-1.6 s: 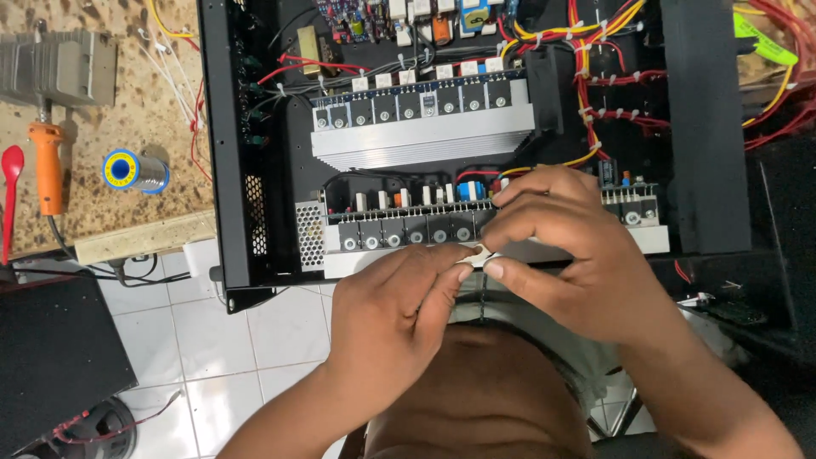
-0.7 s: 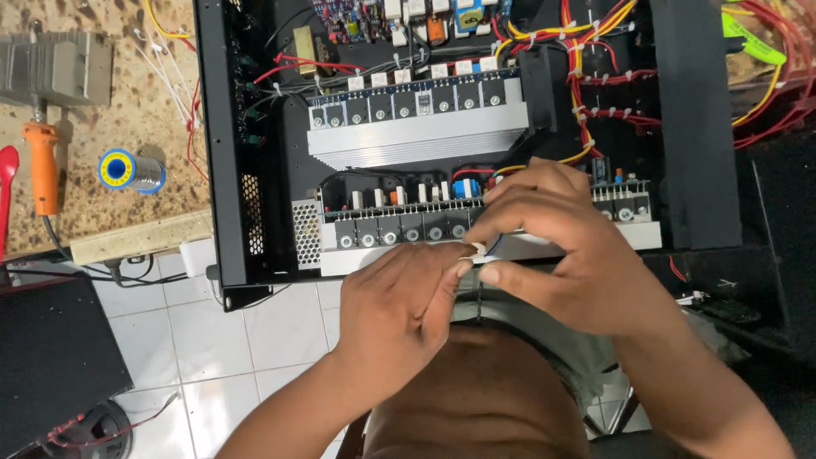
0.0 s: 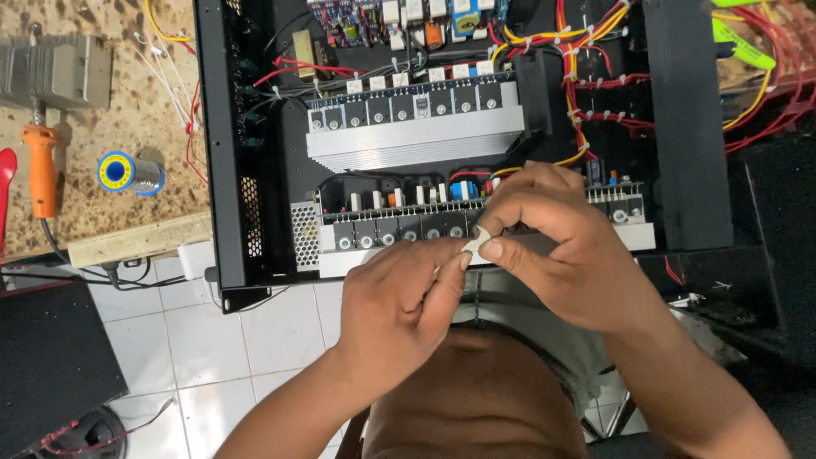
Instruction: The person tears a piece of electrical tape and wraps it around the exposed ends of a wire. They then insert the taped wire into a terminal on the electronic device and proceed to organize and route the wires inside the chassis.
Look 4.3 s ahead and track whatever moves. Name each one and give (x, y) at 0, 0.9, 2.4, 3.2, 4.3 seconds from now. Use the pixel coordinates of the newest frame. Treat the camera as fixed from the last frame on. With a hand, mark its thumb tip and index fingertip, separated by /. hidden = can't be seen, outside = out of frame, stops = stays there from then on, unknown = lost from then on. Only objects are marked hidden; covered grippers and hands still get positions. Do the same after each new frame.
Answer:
thin wire wrapped in cream tape: (476, 247) (470, 265) (459, 257) (461, 256) (455, 253)
left hand: (460, 262)/(466, 250) (445, 271)/(454, 262) (449, 262)/(446, 233) (442, 260)/(442, 237) (444, 259)/(441, 246)
right hand: (484, 248)/(481, 241) (493, 262)/(478, 243) (489, 243)/(482, 248) (472, 265)/(477, 257) (476, 231)/(473, 230)

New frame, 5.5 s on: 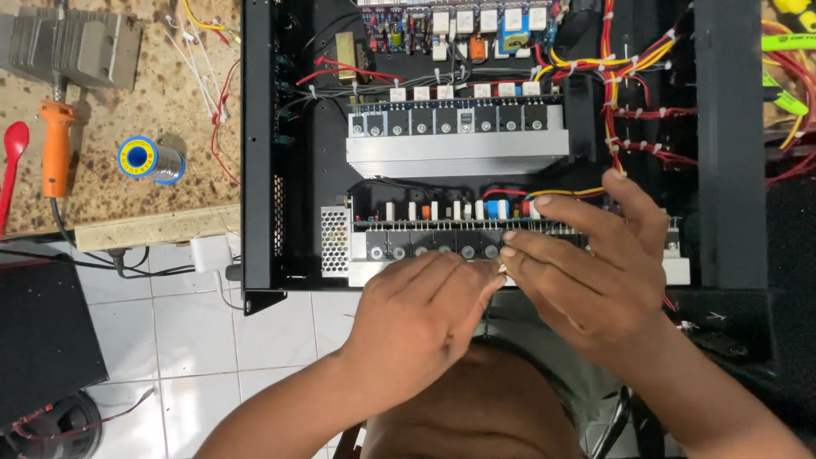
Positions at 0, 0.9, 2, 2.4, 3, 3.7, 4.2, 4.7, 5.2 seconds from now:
thin wire wrapped in cream tape: (501, 269) (485, 216) (348, 167) (336, 170) (341, 172) (339, 170) (344, 177) (350, 183) (369, 213)
left hand: (492, 279)/(482, 283) (468, 221)/(471, 211) (321, 179)/(329, 164) (303, 182)/(306, 188) (299, 175)/(309, 183) (301, 179)/(305, 193) (298, 182)/(306, 189) (319, 181)/(320, 182) (273, 203)/(283, 198)
right hand: (502, 264)/(511, 268) (648, 213)/(665, 186) (492, 257)/(451, 205) (424, 243)/(402, 197) (440, 214)/(415, 191) (581, 125)/(555, 122) (488, 215)/(455, 185) (426, 219)/(398, 170) (452, 218)/(430, 176)

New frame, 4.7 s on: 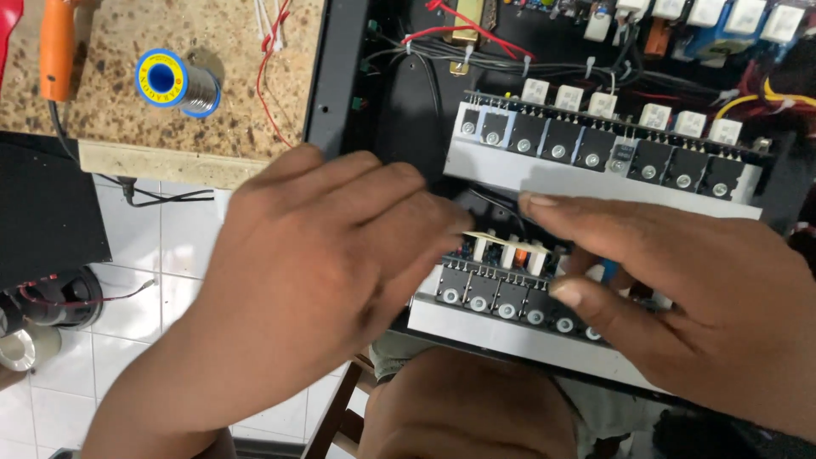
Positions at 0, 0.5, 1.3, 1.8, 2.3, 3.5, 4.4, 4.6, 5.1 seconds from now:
thin wire wrapped in cream tape: (500, 241) (512, 285) (615, 221) (599, 224) (558, 226) (497, 204) (502, 210) (474, 195) (399, 157)
left hand: (453, 223)/(453, 223) (407, 283)/(415, 263) (398, 182)/(390, 172) (406, 154)/(393, 166) (388, 169)/(400, 157) (378, 161)/(404, 184) (387, 155)/(399, 149) (359, 193)/(354, 148) (247, 149)/(247, 137)
right hand: (566, 290)/(538, 203) (601, 296)/(585, 228) (725, 316)/(744, 289) (639, 310)/(657, 297) (584, 278)/(602, 287) (546, 231)/(572, 274) (630, 285)/(610, 239) (628, 289)/(620, 242) outside/(782, 252)

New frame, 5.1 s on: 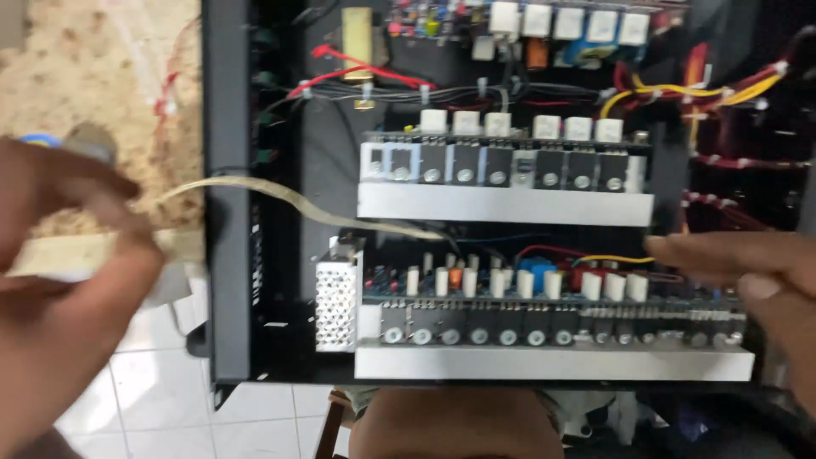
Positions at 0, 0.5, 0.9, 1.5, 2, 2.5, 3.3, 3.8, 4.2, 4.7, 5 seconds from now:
thin wire wrapped in cream tape: (306, 207) (273, 175) (262, 165) (216, 174) (239, 189) (266, 138) (310, 28) (358, 43) (364, 47) (358, 71) (348, 69)
left hand: (130, 235)/(125, 225) (91, 170)/(84, 174) (95, 156)/(88, 182) (45, 179)/(30, 198) (140, 249)/(122, 281) (173, 273)/(159, 279) (335, 159)/(342, 107) (345, 113)/(344, 116) (334, 90)/(320, 120) (318, 155)/(271, 51) (332, 212)/(253, 107)
right hand: (724, 278)/(676, 227) (525, 294)/(479, 239) (454, 262)/(431, 212) (316, 188)/(328, 206) (338, 161)/(333, 180) (350, 133)/(337, 145) (315, 45)/(336, 61) (350, 33)/(376, 34) (356, 36)/(382, 30) (368, 21)/(376, 7) (360, 19)/outside

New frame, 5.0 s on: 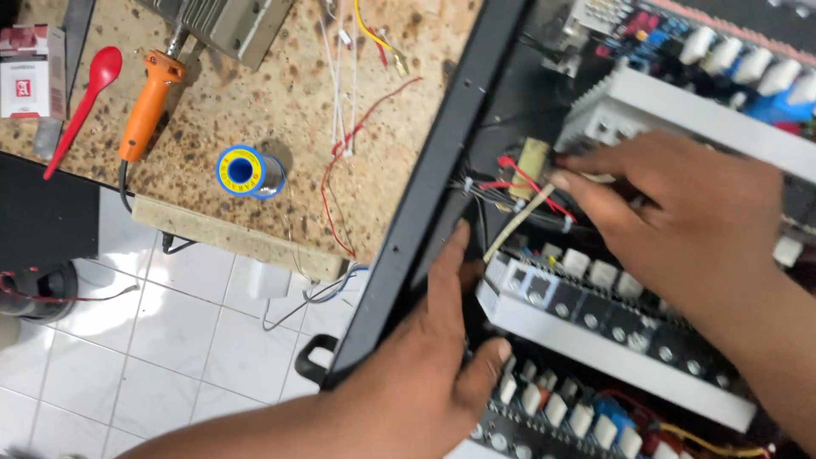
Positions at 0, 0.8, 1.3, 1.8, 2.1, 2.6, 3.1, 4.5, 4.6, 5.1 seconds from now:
thin wire wrapped in cream tape: (529, 208) (563, 215) (518, 195) (476, 200) (470, 207) (499, 205) (521, 202) (499, 192) (509, 194) (525, 200)
left hand: (499, 347)/(460, 231) (470, 337)/(419, 210) (463, 323)/(444, 235) (459, 285)/(470, 243) (463, 286)/(485, 256) (474, 289)/(495, 258) (513, 288)/(510, 253) (496, 284)/(494, 242) (508, 289)/(500, 245) (535, 309)/(526, 248)
right hand: (562, 181)/(579, 163) (604, 190)/(613, 179) (574, 183)/(559, 160) (550, 210)/(524, 198) (522, 218)/(507, 211) (599, 185)/(568, 181) (618, 192)/(593, 196) (609, 163)/(568, 157) (618, 167)/(576, 163) (621, 181)/(581, 185)

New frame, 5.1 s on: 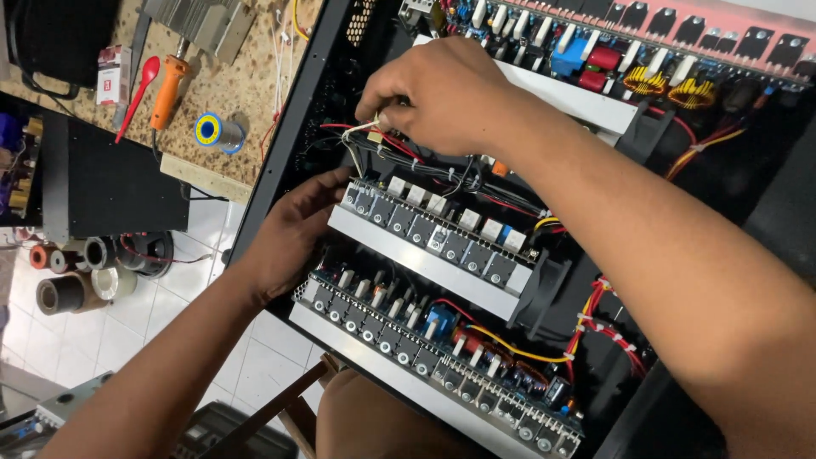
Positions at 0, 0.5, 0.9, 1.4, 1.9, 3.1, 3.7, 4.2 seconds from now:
thin wire wrapped in cream tape: (348, 133) (358, 134) (361, 133) (365, 143) (358, 195) (318, 270) (321, 186) (321, 186)
left hand: (347, 210)/(357, 171) (339, 204)/(350, 168) (333, 207)/(350, 175) (327, 210)/(336, 168) (299, 222)/(314, 210) (286, 238)/(296, 171) (369, 320)/(388, 285) (420, 331)/(413, 309)
right hand: (385, 109)/(363, 114) (388, 112)/(363, 113) (378, 106)/(362, 117) (377, 110)/(359, 126) (333, 158)/(306, 171) (405, 346)/(437, 300) (410, 339)/(443, 302) (410, 326)/(439, 329)

